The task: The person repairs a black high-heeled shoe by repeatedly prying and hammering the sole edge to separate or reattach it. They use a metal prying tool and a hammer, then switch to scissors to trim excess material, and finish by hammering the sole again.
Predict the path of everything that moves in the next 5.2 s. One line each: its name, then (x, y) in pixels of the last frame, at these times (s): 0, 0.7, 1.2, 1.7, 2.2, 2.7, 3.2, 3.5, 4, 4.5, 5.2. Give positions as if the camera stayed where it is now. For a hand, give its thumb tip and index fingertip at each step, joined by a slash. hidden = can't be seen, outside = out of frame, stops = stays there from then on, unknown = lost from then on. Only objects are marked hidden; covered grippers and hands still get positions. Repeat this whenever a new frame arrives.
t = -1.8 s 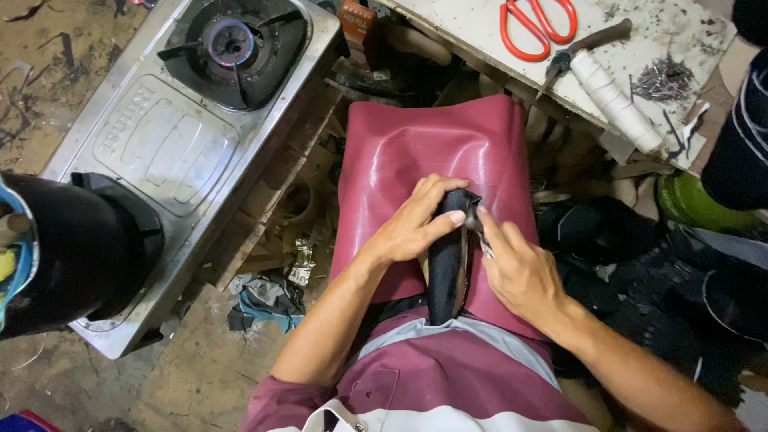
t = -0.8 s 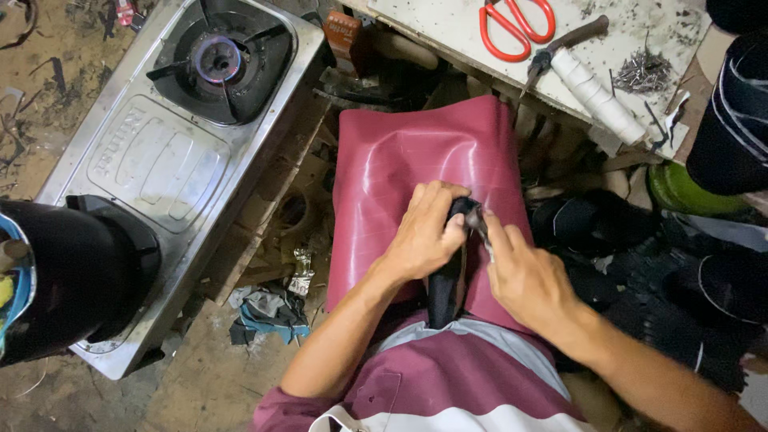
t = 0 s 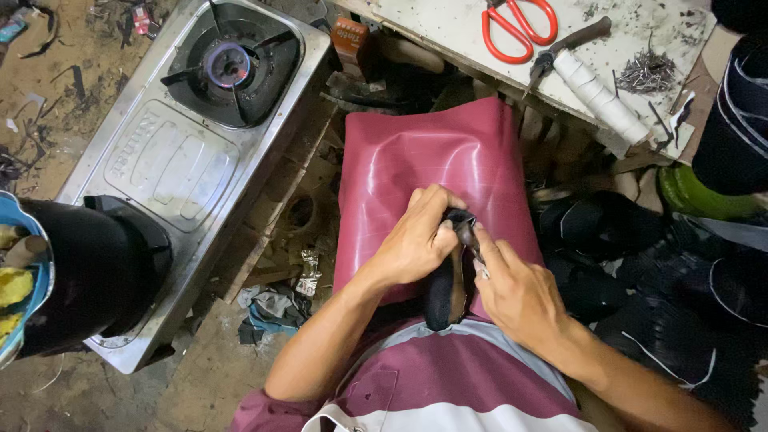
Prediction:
black shoe on a wooden last: (446, 271) (443, 264) (444, 264) (407, 220) (404, 205) (412, 210) (414, 214) (409, 213) (410, 216) (403, 214) (431, 174)
metal pincers with white-wrapped handles: (478, 258) (529, 283) (469, 244) (447, 229) (446, 228) (420, 243) (423, 253) (423, 262) (436, 272) (432, 276) (490, 294)
left hand: (445, 229)/(458, 208) (420, 192)/(448, 200) (419, 189)/(445, 199) (370, 191)/(388, 178) (398, 228)/(393, 196) (387, 219)/(385, 193) (392, 236)/(389, 209) (379, 237)/(381, 211) (388, 254)/(394, 224) (367, 246)/(371, 214) (400, 211)/(379, 162)
right hand: (479, 273)/(480, 225) (489, 271)/(492, 251) (460, 257)/(474, 250) (443, 245)/(452, 249) (448, 249)/(433, 210) (422, 255)/(412, 214) (435, 283)/(424, 231) (418, 277)/(413, 250) (432, 285)/(416, 276) (445, 291)/(426, 265) (587, 111)/(609, 93)

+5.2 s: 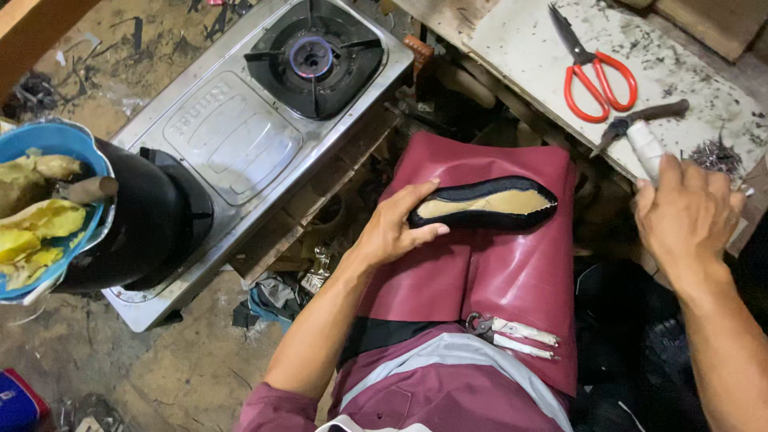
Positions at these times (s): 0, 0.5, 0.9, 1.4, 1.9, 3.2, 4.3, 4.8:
hammer with white-wrapped handle: (649, 152) (674, 161) (501, 249) (526, 289) (510, 247) (626, 268) (575, 245) (540, 287)
left hand: (443, 233)/(434, 182) (449, 234)/(445, 198) (450, 240)/(433, 190) (451, 242)/(432, 191) (447, 240)/(430, 192) (456, 242)/(457, 187) (450, 233)/(425, 180) (455, 232)/(430, 182)
right hand: (643, 181)/(668, 169) (649, 199)/(688, 172) (498, 286)/(504, 283) (486, 286)/(480, 267) (501, 273)/(508, 255) (573, 270)/(585, 251) (561, 272)/(577, 251) (505, 282)/(505, 254)

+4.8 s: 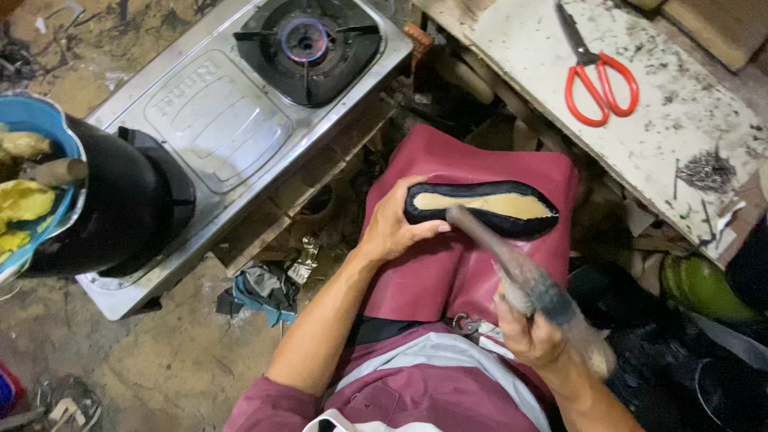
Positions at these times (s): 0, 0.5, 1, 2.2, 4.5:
black shoe on a wooden last: (481, 208) (485, 209) (471, 210) (485, 274) hidden
hammer with white-wrapped handle: (528, 292) (481, 245) (593, 132) (621, 136) (621, 136)
left hand: (445, 231)/(422, 178) (443, 228)/(429, 177) (430, 228)/(418, 185) (458, 301)/(465, 260) (449, 220)/(454, 174)
right hand: (493, 285)/(495, 256) (470, 270)/(479, 237) (587, 160)/(611, 127) (552, 297)/(557, 284) outside

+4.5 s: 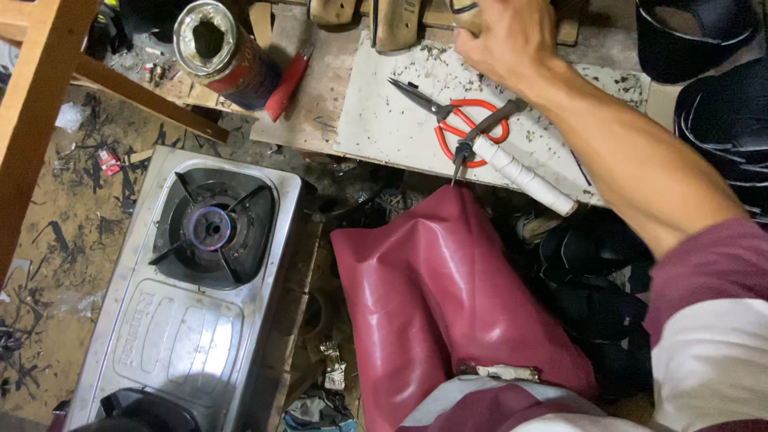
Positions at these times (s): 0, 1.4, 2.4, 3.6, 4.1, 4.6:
bare wooden shoe last: (468, 14) (179, 183) (413, 252) (436, 291) (436, 307) (436, 307)
loose black shoe upper: hidden outside outside outside (350, 252) (405, 291)
left hand: (407, 343)/(391, 290) (181, 229)/(172, 246) (440, 346)/(415, 323) outside (408, 361)/(402, 351) (310, 364)/(337, 319)
right hand: (457, 29)/outside (457, 333)/(445, 301) (412, 335)/(443, 247) (487, 305)/(491, 297) (449, 379)/(424, 376) (491, 359)/(481, 344)

